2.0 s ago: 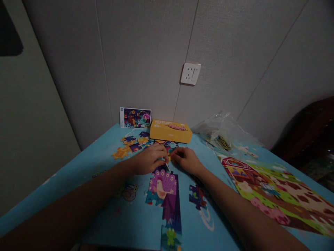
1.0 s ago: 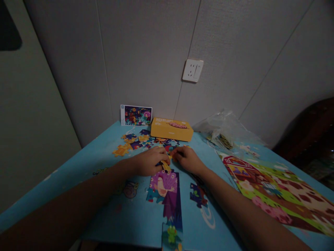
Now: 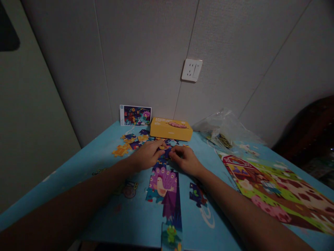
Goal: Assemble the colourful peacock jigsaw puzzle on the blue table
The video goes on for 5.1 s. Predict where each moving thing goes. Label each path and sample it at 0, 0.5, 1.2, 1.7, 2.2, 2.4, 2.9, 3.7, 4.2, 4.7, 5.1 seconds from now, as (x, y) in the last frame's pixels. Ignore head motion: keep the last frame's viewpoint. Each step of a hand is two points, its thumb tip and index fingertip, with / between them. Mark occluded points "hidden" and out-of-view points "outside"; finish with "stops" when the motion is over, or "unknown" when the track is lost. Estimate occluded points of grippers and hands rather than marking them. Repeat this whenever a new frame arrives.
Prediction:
left hand: (164, 152)/(167, 149) (166, 158)/(167, 157) (165, 158)/(169, 149) (164, 159)/(168, 151) (164, 160)/(167, 152) (163, 159)/(167, 151) (163, 161)/(165, 154) (165, 154)/(165, 149) (166, 151)/(164, 151) (165, 151)/(165, 151) (165, 157)/(164, 155)
right hand: (170, 154)/(172, 160) (168, 159)/(173, 165) (173, 151)/(174, 158) (172, 151)/(172, 158) (170, 153)/(169, 156) (170, 153)/(168, 156) (170, 156)/(170, 160) (171, 152)/(174, 165) (171, 154)/(172, 164) (171, 155)/(174, 165) (169, 158)/(174, 168)

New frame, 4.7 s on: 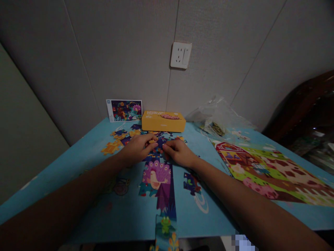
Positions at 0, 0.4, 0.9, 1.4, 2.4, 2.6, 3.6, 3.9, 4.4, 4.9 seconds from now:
purple puzzle piece with orange markings: (160, 143) (159, 146) stops
left hand: (157, 144)/(157, 144) (157, 150)/(156, 148) (157, 148)/(151, 152) (155, 145)/(161, 140) (155, 146)/(160, 142) (155, 146)/(160, 143) (156, 152)/(158, 152) (156, 147)/(160, 142) stops

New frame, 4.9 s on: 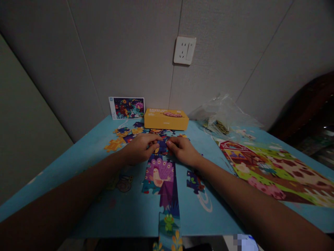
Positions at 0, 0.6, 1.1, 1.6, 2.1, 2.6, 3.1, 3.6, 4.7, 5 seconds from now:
left hand: (158, 145)/(163, 142) (158, 148)/(162, 147) (158, 148)/(161, 147) (158, 150)/(164, 148) (158, 150)/(163, 148) (158, 150)/(164, 148) (160, 153)/(164, 152) (160, 145)/(163, 143) (159, 144)/(162, 140) (159, 144)/(161, 140)
right hand: (167, 143)/(171, 153) (165, 146)/(169, 153) (165, 146)/(169, 153) (164, 152)/(169, 156) (164, 153)/(167, 156) (163, 153)/(167, 156) (163, 154)/(166, 157) (162, 149)/(166, 154) (166, 142)/(171, 149) (166, 142)/(172, 149)

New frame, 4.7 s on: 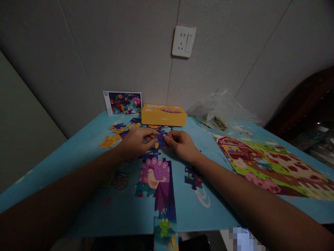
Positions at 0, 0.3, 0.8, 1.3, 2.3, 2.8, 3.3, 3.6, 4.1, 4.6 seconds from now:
purple puzzle piece with orange markings: (160, 141) (160, 141) (160, 142) (160, 142) (160, 147) stops
left hand: (156, 140)/(159, 136) (156, 141)/(159, 136) (156, 142)/(159, 138) (156, 142)/(159, 138) (156, 147)/(162, 139) (156, 147)/(163, 141) stops
right hand: (163, 138)/(169, 145) (163, 138)/(169, 145) (163, 139)/(169, 147) (163, 139)/(168, 147) (161, 144)/(166, 150) stops

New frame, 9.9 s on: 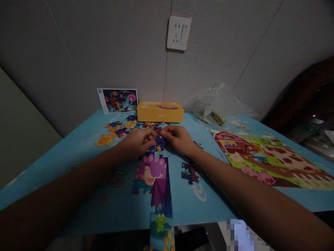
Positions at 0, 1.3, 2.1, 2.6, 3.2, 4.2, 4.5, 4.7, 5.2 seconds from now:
purple puzzle piece with orange markings: (158, 142) (158, 141) (156, 142) (159, 138) (180, 125) (186, 144) stops
left hand: (155, 142)/(156, 140) (151, 140)/(154, 138) (150, 139)/(153, 137) (147, 132)/(150, 131) (140, 133)/(133, 124) (136, 130)/(135, 125) (133, 125)/(136, 123) (131, 123)/(133, 122) (149, 175)/(163, 151)
right hand: (160, 133)/(161, 138) (160, 133)/(160, 135) (160, 135)/(158, 135) (164, 131)/(161, 133) (185, 119)/(182, 121) (182, 145)/(191, 137) (179, 137)/(186, 133) (181, 129)/(183, 126) (182, 132)/(180, 123)

